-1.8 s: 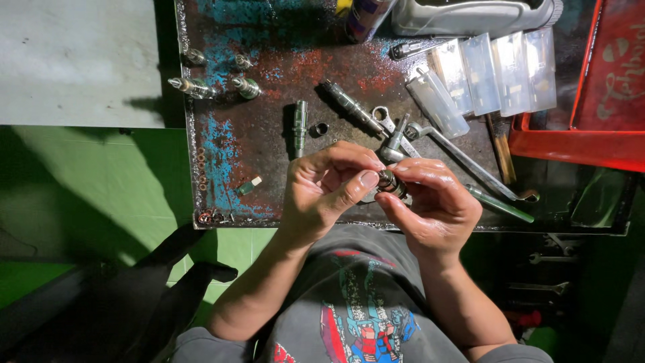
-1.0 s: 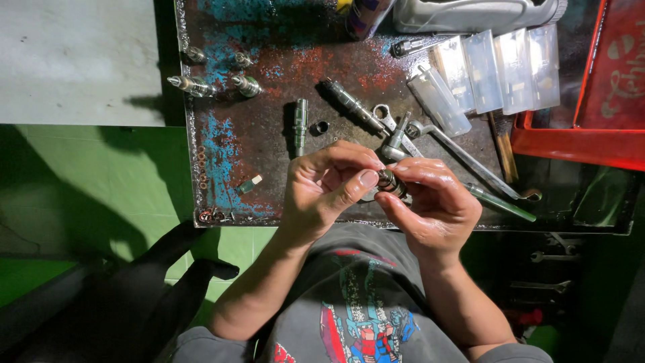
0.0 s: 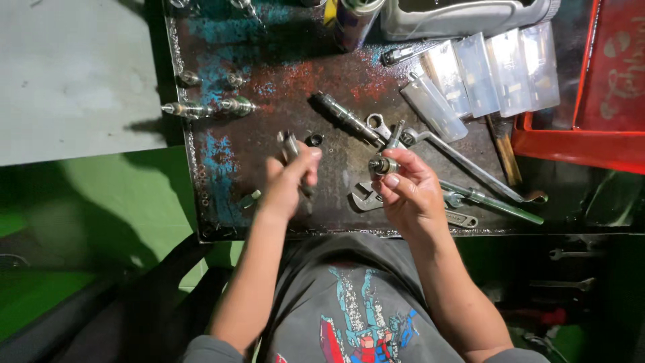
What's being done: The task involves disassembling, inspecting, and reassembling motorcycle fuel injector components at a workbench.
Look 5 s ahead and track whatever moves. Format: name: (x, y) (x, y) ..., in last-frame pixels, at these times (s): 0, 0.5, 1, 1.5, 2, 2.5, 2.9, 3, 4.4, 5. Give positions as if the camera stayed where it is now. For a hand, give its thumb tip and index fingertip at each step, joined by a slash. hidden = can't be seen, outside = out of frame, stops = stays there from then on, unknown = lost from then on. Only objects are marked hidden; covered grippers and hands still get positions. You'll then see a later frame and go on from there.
long steel injector body: (295, 165) (322, 157) (332, 146) (358, 161) (356, 169) (352, 175) (362, 160) (379, 150) outside outside
short metal injector valve insert: (381, 165) (385, 159) (401, 155) (407, 165) (400, 173) (398, 178) (433, 174) (446, 170) (604, 106) (606, 108)
left hand: (319, 153)/(314, 158) (365, 157)/(360, 149) (367, 150)/(341, 97) (369, 163)/(380, 148) (363, 157)/(374, 149) (356, 161)/(370, 151) (415, 167)/(407, 143) (431, 159)/(422, 139) (643, 79)/(642, 69) outside/(644, 72)
right hand: (387, 178)/(388, 156) (387, 171)/(390, 150) (405, 166)/(407, 145) (411, 175)/(413, 154) (398, 184)/(407, 162) (393, 189)/(405, 167) (436, 190)/(446, 166) (445, 184)/(457, 161) (602, 119)/(609, 98) (606, 121)/(612, 98)

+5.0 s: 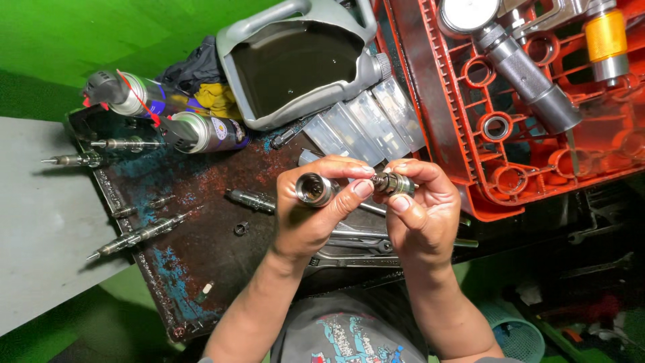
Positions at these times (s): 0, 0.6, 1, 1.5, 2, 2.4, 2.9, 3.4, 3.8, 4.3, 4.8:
long steel injector body: (315, 190) (312, 190) (311, 191) (310, 191) (310, 194) (308, 201) (286, 227) (260, 257) (254, 265) (238, 278) (195, 297)
short metal injector valve insert: (393, 185) (391, 185) (391, 185) (390, 185) (389, 186) (389, 191) (342, 216) (305, 245) (293, 254) (276, 266) (215, 270)
left hand: (370, 184)/(367, 175) (369, 186)/(365, 177) (370, 185)/(365, 178) (365, 185)/(364, 175) (366, 190)/(363, 173) (349, 204)/(346, 173) (292, 235)/(306, 201) (268, 272)/(271, 230) (257, 277)/(262, 239) (249, 293)/(248, 251) (227, 289)/(205, 267)
right hand: (391, 200)/(401, 171) (390, 200)/(399, 171) (390, 199)/(399, 171) (389, 200)/(399, 172) (388, 202)/(398, 173) (386, 206)/(393, 178) (342, 231)/(348, 201) (296, 259)/(305, 230) (283, 267)/(291, 240) (273, 282)/(272, 251) (210, 282)/(222, 263)

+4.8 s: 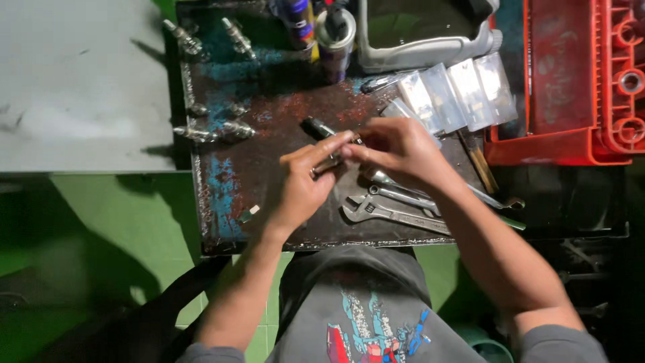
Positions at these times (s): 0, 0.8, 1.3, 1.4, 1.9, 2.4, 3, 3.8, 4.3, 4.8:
long steel injector body: (326, 164) (290, 178) (278, 177) (276, 179) (308, 176) (319, 177) (325, 174) (336, 177) stops
short metal injector valve insert: (353, 144) (305, 163) (288, 162) (287, 162) (318, 161) hidden hidden hidden hidden hidden
black retaining nut: hidden hidden (303, 156) (303, 155) (307, 159) (304, 168) (324, 160) (335, 171) (331, 173) hidden
left hand: (357, 166)/(355, 132) (309, 180)/(300, 158) (294, 177)/(281, 159) (295, 179)/(282, 160) (328, 182)/(321, 160) (342, 191)/(335, 185) (346, 176)/(339, 174) (359, 185)/(349, 184) (355, 187)/(349, 174) (345, 184)/(343, 182)
right hand: (345, 153)/(352, 145) (377, 153)/(369, 146) (305, 175)/(307, 158) (300, 164)/(307, 153) (318, 171)/(302, 154) (323, 180)/(310, 164) (332, 161)/(365, 158) (355, 172)/(364, 163) (334, 160)/(352, 174) (342, 163)/(357, 171)

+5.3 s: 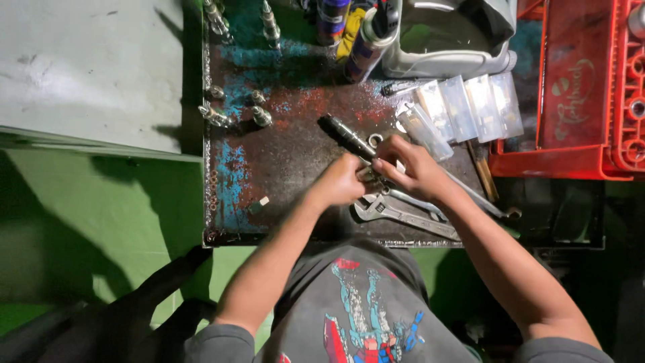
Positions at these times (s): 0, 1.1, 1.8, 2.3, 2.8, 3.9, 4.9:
long steel injector body: (366, 174) (363, 185) (360, 174) (367, 175) (352, 165) (362, 140) (365, 155)
black retaining nut: hidden hidden hidden hidden (356, 127) (360, 102) (372, 122)
left hand: (363, 191)/(365, 190) (363, 203)/(356, 196) (358, 188)/(362, 177) (365, 186)/(368, 179) (361, 137)/(362, 146) (357, 127)/(374, 123) (358, 133)/(381, 142)
right hand: (375, 163)/(374, 158) (369, 171)/(369, 163) (365, 162)/(369, 166) (373, 155)/(380, 171) (420, 182)/(415, 170) outside (512, 362)/outside

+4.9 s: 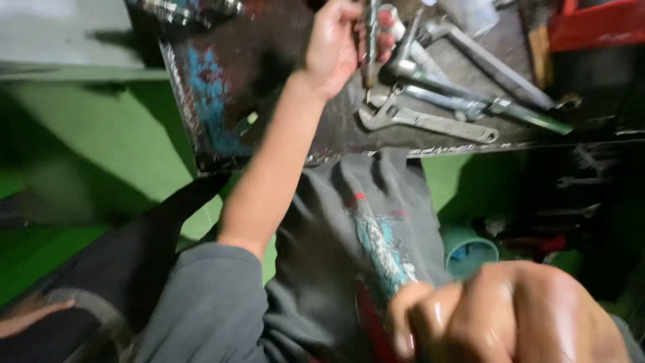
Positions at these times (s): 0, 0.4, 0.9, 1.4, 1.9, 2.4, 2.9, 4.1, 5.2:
long steel injector body: (370, 42) (373, 59) (370, 57) (371, 53) (371, 36) (357, 49) (365, 38) (370, 46) (318, 77)
black retaining nut: outside outside outside outside outside outside outside outside (314, 123)
adjustable wrench: (428, 121) (428, 121) (428, 121) (428, 121) (428, 121) (428, 121) (428, 121) (428, 121) (412, 114)
left hand: (357, 7)/(392, 17) (371, 11)/(393, 28) (377, 9)/(381, 12) (368, 0)/(404, 34) outside/(385, 25) outside/(386, 0) outside outside/(387, 36) (328, 68)/(334, 81)
right hand: outside/(564, 354) outside outside/(375, 4) outside/(377, 3) outside outside outside outside (342, 114)/(353, 103)

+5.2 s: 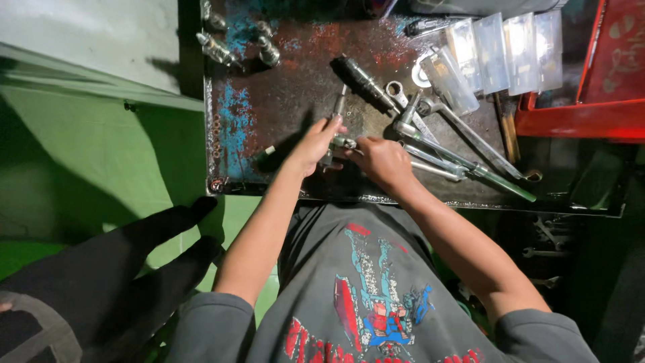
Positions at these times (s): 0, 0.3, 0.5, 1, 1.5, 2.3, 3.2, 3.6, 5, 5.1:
long steel injector body: (335, 123) (332, 125) (333, 122) (330, 127) (337, 124) (337, 118) (336, 121) (333, 126) (352, 112) (350, 105)
adjustable wrench: (411, 164) (400, 169) (398, 167) (374, 160) (375, 161) (372, 159) (377, 161) (391, 156) (386, 170) (386, 170)
long offset ring wrench: (474, 139) (474, 139) (474, 139) (471, 138) (391, 180) (395, 175) (399, 169) (428, 188) (479, 134) (479, 134)
left hand: (346, 117)/(347, 129) (339, 122)/(339, 131) (344, 120)/(341, 130) (342, 120)/(339, 131) (347, 119)/(343, 134) (351, 121)/(342, 134) (346, 123)/(334, 138) (347, 125)/(340, 132) (341, 119)/(359, 63) (341, 122)/(339, 68)
right hand: (350, 157)/(360, 149) (343, 158)/(344, 143) (344, 158)/(348, 146) (476, 154)/(484, 150) (388, 191)/(394, 185) (397, 177)/(417, 176) (396, 171)/(411, 187) (435, 197)/(448, 204) (349, 149)/(346, 132) (347, 147)/(344, 129)

